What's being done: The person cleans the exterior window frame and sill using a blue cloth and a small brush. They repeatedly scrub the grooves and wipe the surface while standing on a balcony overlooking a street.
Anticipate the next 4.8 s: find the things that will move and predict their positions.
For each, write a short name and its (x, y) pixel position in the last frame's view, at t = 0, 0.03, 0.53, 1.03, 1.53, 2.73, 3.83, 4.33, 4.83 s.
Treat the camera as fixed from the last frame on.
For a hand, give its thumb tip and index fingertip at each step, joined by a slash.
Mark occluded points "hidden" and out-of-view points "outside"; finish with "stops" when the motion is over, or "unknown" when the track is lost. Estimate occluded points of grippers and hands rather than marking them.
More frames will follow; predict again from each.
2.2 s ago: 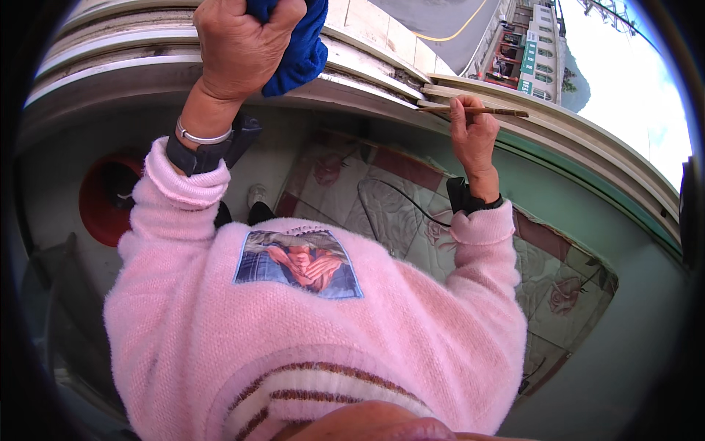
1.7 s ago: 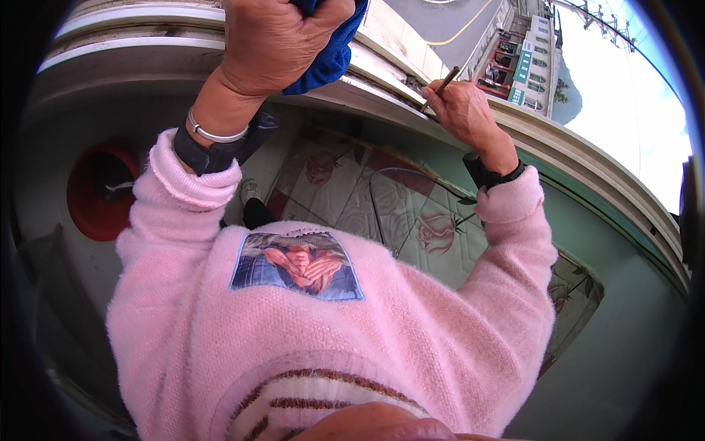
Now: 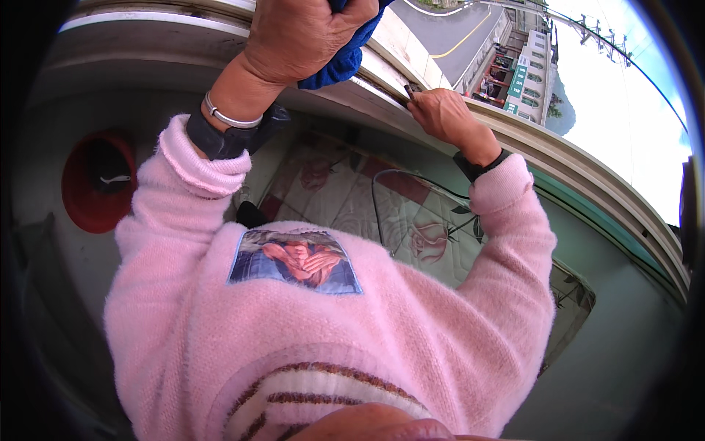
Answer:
blue cloth: (344, 46) (344, 46) (344, 46) (341, 42) (345, 40) (348, 50) outside (365, 27) (355, 35)
thin wooden brush: (412, 95) (412, 95) (432, 91) (431, 96) (463, 107) (468, 119) (467, 140) (442, 85) (361, 46)
left hand: outside outside outside outside outside outside outside (408, 28)/outside outside
right hand: (410, 107)/(422, 109) (410, 107)/(422, 109) (423, 101)/(430, 106) (421, 104)/(425, 105) (441, 102)/(438, 101) (450, 105)/(445, 104) (466, 135)/(475, 123) (431, 66)/(446, 50) (422, 91)/(427, 83)

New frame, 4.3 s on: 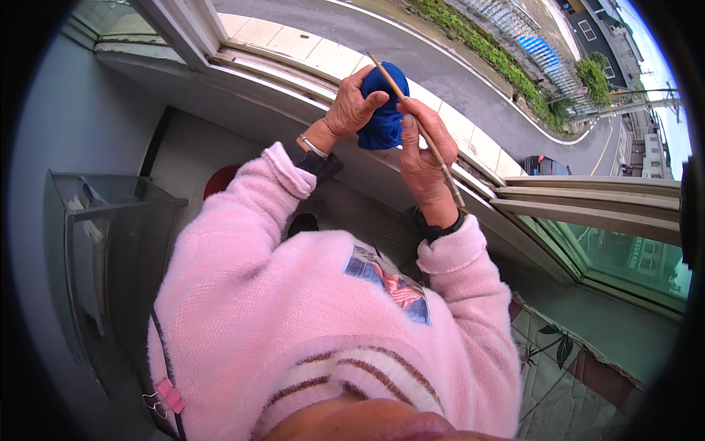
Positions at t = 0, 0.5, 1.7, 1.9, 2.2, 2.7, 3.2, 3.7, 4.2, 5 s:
blue cloth: (384, 107) (388, 115) (394, 126) stops
thin wooden brush: (420, 127) (393, 122) (376, 137) (379, 135) stops
left hand: (390, 97)/(384, 78) (379, 88)/(388, 95) (389, 144)/(391, 121) (392, 143)/(392, 118) (394, 139)/(393, 117) stops
right hand: (407, 115)/(408, 101) (467, 165)/(470, 157) (492, 141)/(497, 143) (509, 112)/(523, 110) (488, 203)/(496, 212) (479, 205)/(482, 214) (507, 145)/(508, 146) (480, 205)/(494, 221) (476, 207)/(482, 216) (481, 207)/(496, 219)

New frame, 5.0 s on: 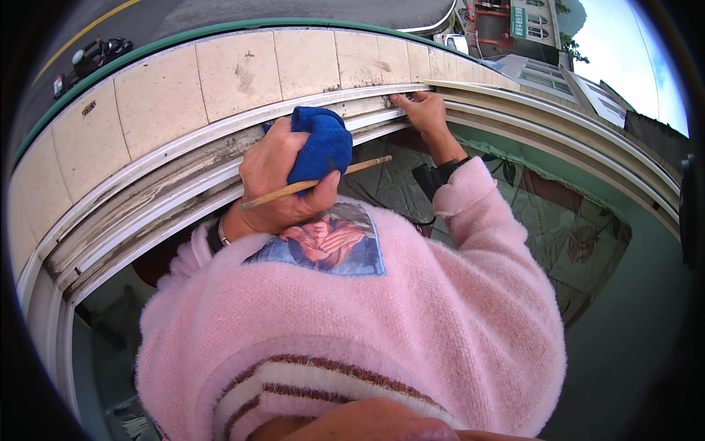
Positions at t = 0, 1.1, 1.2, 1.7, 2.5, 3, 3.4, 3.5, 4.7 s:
right hand: (394, 98)/(410, 99) (409, 13)/(413, 17) outside (398, 102)/(409, 102) (425, 27)/(417, 30) (412, 123)/(414, 124) (391, 120)/(398, 123) (392, 120)/(399, 123) (390, 97)/(401, 99)

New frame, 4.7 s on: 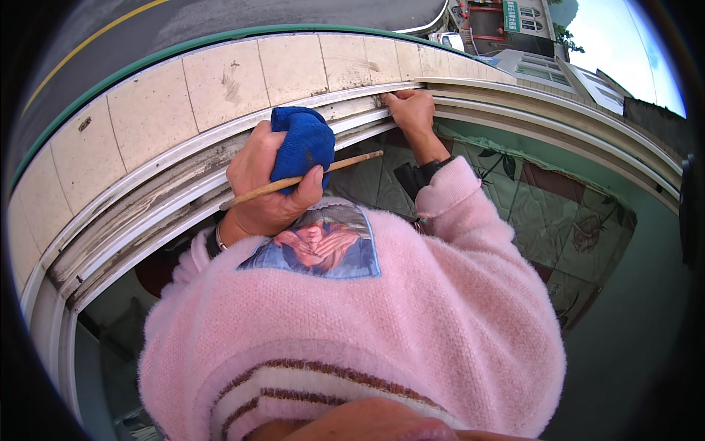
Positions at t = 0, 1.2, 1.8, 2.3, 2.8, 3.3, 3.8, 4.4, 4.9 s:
blue cloth: (303, 144) (295, 144) (291, 140) (454, 158) (387, 76) (377, 101) (396, 105) (322, 123) (113, 242)
thin wooden brush: (302, 179) (296, 168) (280, 137) (450, 125) (455, 125) (448, 119) (447, 119) (396, 115) (203, 162)
left hand: (322, 167)/(296, 136) (308, 157)/(279, 126) (312, 137)/(281, 117) (506, 169)/(496, 104) (378, 43)/(380, 31) (386, 83)/(357, 57) (388, 120)/(397, 95) (299, 142)/(312, 128) (128, 247)/(103, 275)
right hand: (381, 97)/(393, 98) (429, 30)/(428, 12) (320, 146)/(313, 126) (454, 142)/(457, 127) (459, 129)/(451, 122) (443, 120)/(435, 117) (439, 120)/(432, 115) (406, 116)/(389, 109) (197, 174)/(169, 185)

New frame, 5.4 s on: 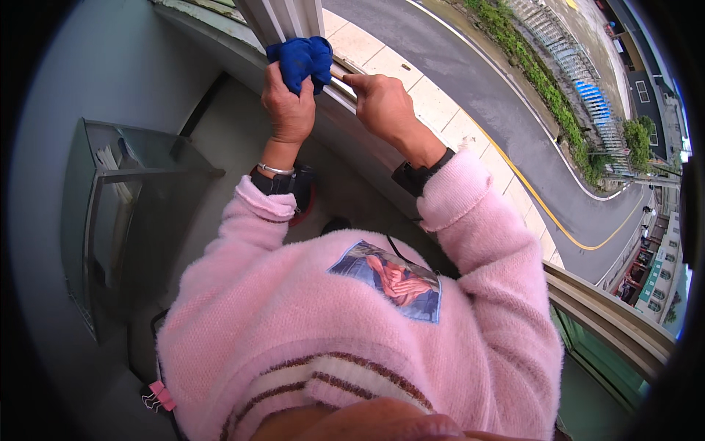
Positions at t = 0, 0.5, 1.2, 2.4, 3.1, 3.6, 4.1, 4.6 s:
blue cloth: (302, 63) (499, 83) (518, 232) (474, 182) (325, 60) (467, 19) (517, 142) (529, 230)
thin wooden brush: (352, 84) (571, 149) (545, 287) (518, 230) (357, 68) (510, 87) (564, 198) (557, 279)
left hand: (315, 75)/(292, 58) (500, 17)/(515, 14) (524, 219)/(525, 208) (451, 172)/(461, 159) (325, 71)/(309, 63) outside outside (541, 193)/(541, 190)
right hand: (362, 92)/(348, 79) (568, 166)/(570, 150) (544, 281)/(540, 279) (522, 237)/(515, 225) (363, 67)/(352, 62) (510, 94)/(503, 82) (560, 212)/(563, 197) (561, 289)/(562, 279)

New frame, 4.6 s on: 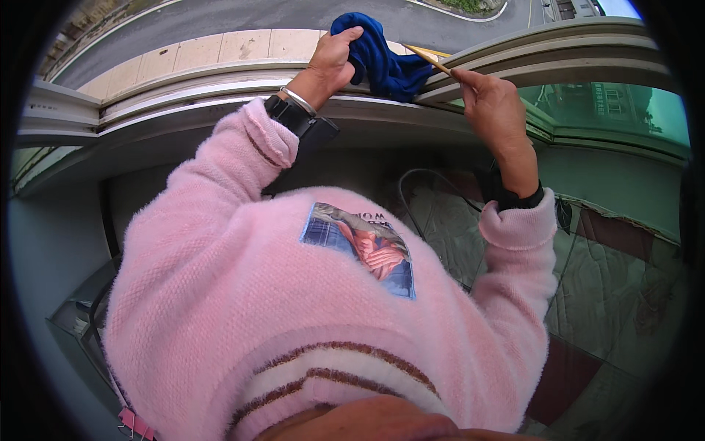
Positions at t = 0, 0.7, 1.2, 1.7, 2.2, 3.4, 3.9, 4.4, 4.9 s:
blue cloth: (383, 60) (381, 73) (371, 69) (373, 71) (356, 62) (215, 69) (216, 87) (217, 86) (204, 68)
thin wooden brush: (452, 74) (428, 58) (433, 50) (422, 53) (437, 49) (300, 72) (298, 92) (294, 91) (284, 58)
left hand: (358, 20)/(362, 20) (381, 70)/(381, 65) (370, 80)/(356, 71) (367, 80)/(355, 65) (348, 61)/(335, 47) (199, 95)/(181, 77) (193, 101)/(178, 103) (190, 100)/(182, 103) (196, 97)/(177, 79)
right hand: (467, 78)/(458, 70) (414, 70)/(415, 69) (413, 64)/(415, 63) (409, 64)/(410, 65) (415, 61)/(413, 64) (299, 75)/(290, 71) (308, 100)/(291, 88) (306, 97)/(292, 87) (284, 63)/(278, 62)

